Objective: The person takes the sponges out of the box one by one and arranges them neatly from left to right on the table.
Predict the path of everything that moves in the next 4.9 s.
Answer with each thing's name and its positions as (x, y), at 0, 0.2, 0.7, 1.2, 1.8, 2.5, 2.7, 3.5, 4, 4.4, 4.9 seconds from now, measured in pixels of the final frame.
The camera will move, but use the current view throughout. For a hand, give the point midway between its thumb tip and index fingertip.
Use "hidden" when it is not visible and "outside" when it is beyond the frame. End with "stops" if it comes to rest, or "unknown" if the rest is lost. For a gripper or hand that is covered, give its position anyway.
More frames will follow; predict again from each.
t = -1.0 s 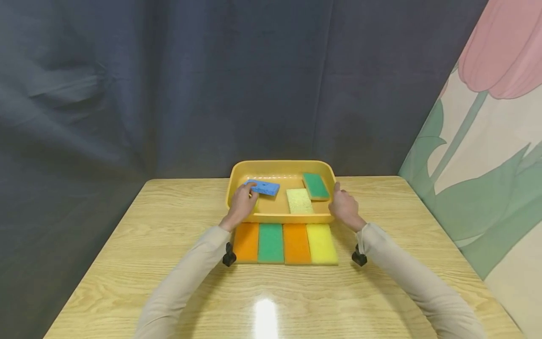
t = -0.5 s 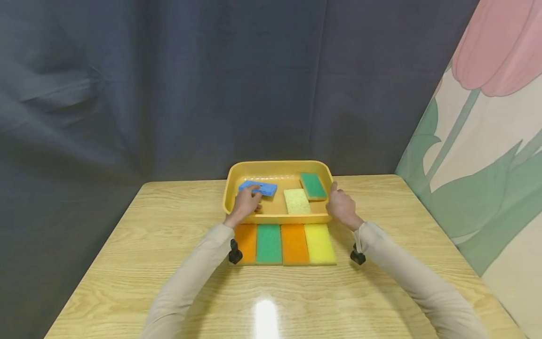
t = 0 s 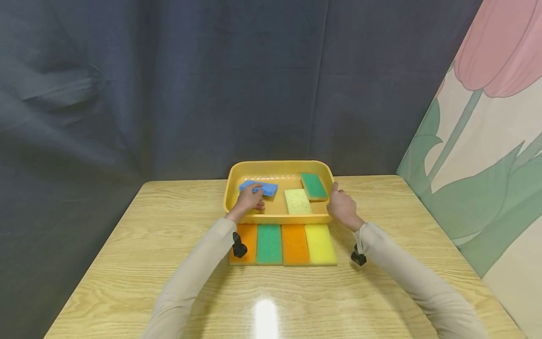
left hand: (269, 187) (269, 188) (269, 188) (267, 188) (267, 186) (261, 185) (256, 184) (250, 182) (252, 184) (250, 186) (246, 186)

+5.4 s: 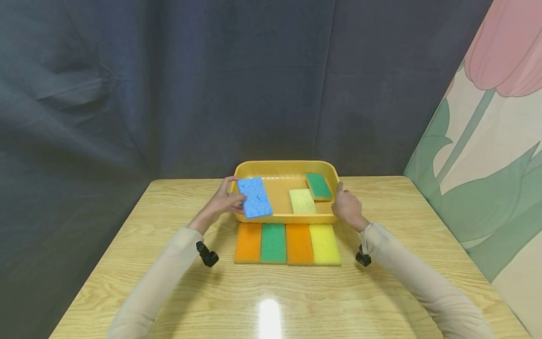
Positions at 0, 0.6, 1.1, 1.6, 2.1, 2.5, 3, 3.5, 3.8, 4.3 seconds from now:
blue sponge: (255, 198) (253, 206) (252, 216) (250, 223) (249, 234) (250, 242) (248, 251) (248, 265) (246, 272) (244, 278)
left hand: (248, 188) (245, 193) (245, 203) (244, 207) (245, 215) (246, 224) (244, 232) (243, 244) (243, 249) (242, 254)

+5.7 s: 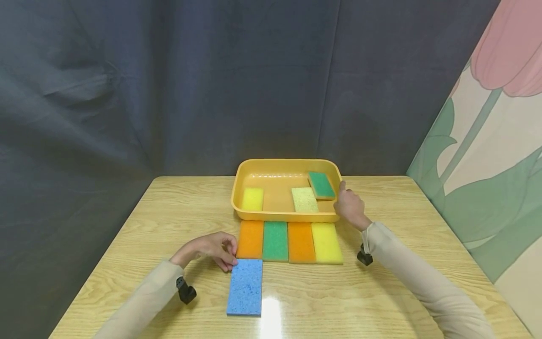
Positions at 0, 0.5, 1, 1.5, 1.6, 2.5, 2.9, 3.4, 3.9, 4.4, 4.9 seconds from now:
left hand: (241, 260) (241, 259) (241, 258) (245, 251) (246, 248) (252, 233) (254, 228) (256, 217) (257, 203) (257, 194) (260, 191)

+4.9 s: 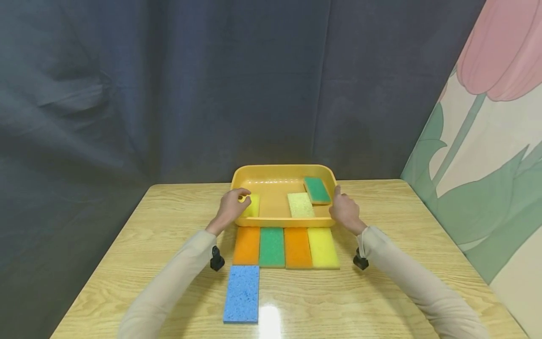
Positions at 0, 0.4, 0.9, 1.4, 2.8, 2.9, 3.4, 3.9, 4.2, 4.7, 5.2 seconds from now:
bright yellow sponge: (250, 205) (250, 205) (250, 205) (252, 204) (256, 203) (255, 203) (255, 202) (253, 199) (253, 197) (251, 192) (251, 191)
left hand: (256, 196) (259, 196) (262, 198) (263, 201) (266, 200) (264, 197) (261, 191) (256, 186) (256, 184) (253, 181) (250, 180)

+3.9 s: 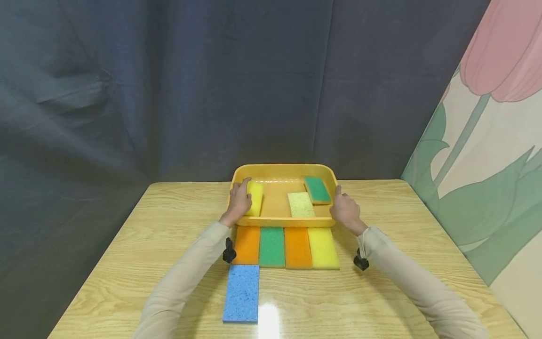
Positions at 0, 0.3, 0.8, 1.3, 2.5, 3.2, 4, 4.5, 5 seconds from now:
bright yellow sponge: (253, 199) (253, 197) (252, 192) (251, 191) (250, 190) (250, 191) (252, 194) (254, 202) (257, 212)
left hand: (257, 186) (256, 183) (253, 181) (251, 180) (247, 180) (246, 180) (248, 183) (251, 188) (253, 196)

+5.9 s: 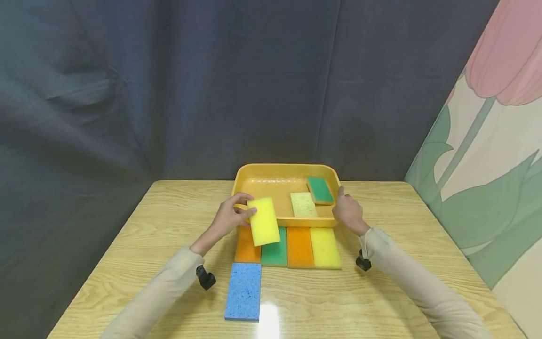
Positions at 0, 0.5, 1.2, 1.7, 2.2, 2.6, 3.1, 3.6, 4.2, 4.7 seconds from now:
bright yellow sponge: (263, 221) (267, 230) (272, 248) (273, 264) (275, 276) (276, 284) (276, 292) stops
left hand: (261, 206) (264, 212) (269, 229) (273, 245) (275, 255) (277, 262) (277, 270) stops

